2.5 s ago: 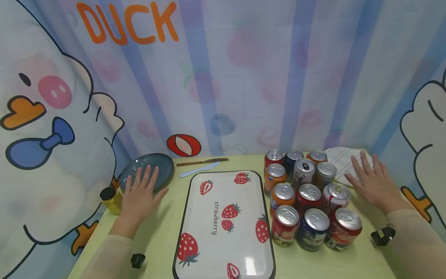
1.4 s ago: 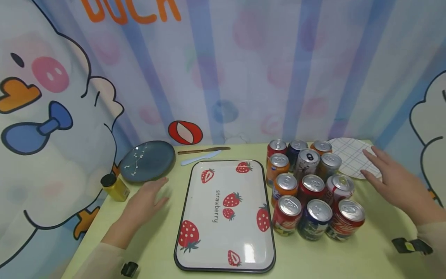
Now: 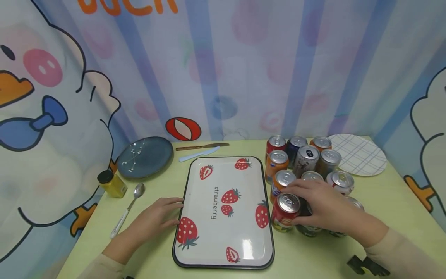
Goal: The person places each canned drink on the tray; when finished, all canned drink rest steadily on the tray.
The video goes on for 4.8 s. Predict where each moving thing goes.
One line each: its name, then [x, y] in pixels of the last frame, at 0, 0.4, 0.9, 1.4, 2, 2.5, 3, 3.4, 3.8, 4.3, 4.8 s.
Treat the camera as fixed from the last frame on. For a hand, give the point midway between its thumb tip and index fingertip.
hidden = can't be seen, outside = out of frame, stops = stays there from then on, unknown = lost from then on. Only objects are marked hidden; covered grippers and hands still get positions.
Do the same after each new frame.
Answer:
red cola can with yellow band: [286, 212] [287, 213] [262, 206] [219, 187] [206, 164] stops
blue Pepsi can: [311, 226] [311, 226] [311, 226] [311, 226] [311, 226] [311, 226] [311, 226] [311, 226] [311, 226] [314, 212] [315, 213]
right hand: [281, 202] [282, 205] [259, 196] [218, 178] [205, 157] [204, 154] [216, 170] [243, 190] [280, 198] [305, 204] [306, 208]

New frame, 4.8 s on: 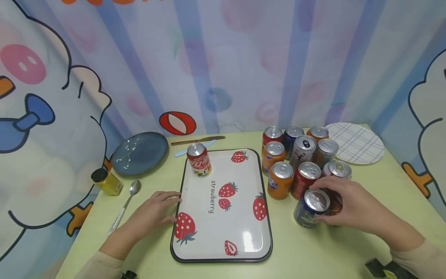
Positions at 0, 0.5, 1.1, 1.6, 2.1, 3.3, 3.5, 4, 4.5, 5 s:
blue Pepsi can: [311, 208] [291, 202] [232, 182] [221, 162] [219, 159] stops
red cola can with dark band: [337, 208] [337, 208] [337, 208] [337, 208] [337, 208] [337, 208] [337, 208] [337, 208] [339, 207] [311, 207]
right hand: [303, 200] [286, 193] [230, 173] [219, 153] [217, 150] [274, 178] [299, 180] [333, 189] [331, 197] [307, 197]

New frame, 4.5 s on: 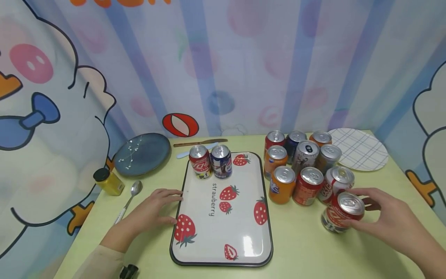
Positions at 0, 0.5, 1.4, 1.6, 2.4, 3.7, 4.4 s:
red cola can with dark band: [342, 212] [314, 212] [251, 163] [248, 161] [246, 159] stops
orange Fanta can: [282, 184] [282, 184] [282, 184] [282, 184] [282, 184] [282, 185] [263, 182]
right hand: [334, 203] [309, 202] [247, 156] [245, 154] [244, 150] [277, 175] [259, 174]

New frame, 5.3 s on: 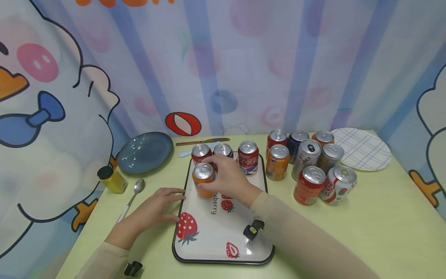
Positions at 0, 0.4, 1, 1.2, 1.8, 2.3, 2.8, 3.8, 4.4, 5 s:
plain red soda can: [309, 185] [309, 185] [309, 185] [309, 185] [309, 185] [309, 185] [308, 185] [233, 180] [225, 180] [225, 180]
right hand: [202, 172] [199, 171] [234, 178] [254, 180] [299, 176] [306, 178] [303, 179] [232, 172] [224, 171] [262, 177]

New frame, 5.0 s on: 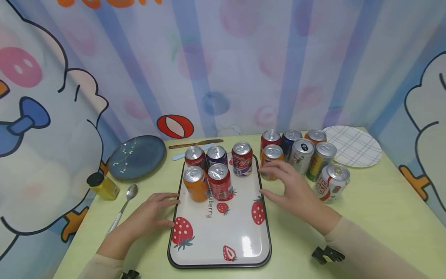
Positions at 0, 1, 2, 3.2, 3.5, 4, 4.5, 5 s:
white and red cola can: [332, 183] [331, 183] [282, 184] [243, 180] stops
right hand: [257, 178] [325, 174] [280, 176] [242, 170] [260, 169] [304, 157] [319, 150] [319, 154]

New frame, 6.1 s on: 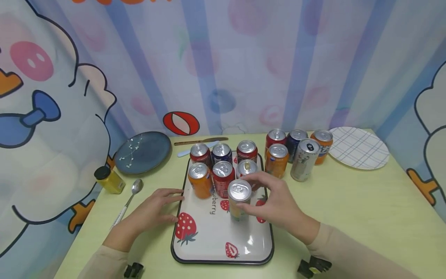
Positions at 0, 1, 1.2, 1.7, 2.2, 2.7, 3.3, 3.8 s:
slim yellow-green can: [240, 199] [197, 203] stops
tall silver can with black tab: [305, 160] [305, 160] [305, 160] [305, 160] [305, 160] [305, 159] [301, 170] [264, 193]
right hand: [238, 188] [197, 192] [198, 191] [247, 171] [296, 147] [301, 147] [297, 158] [262, 179]

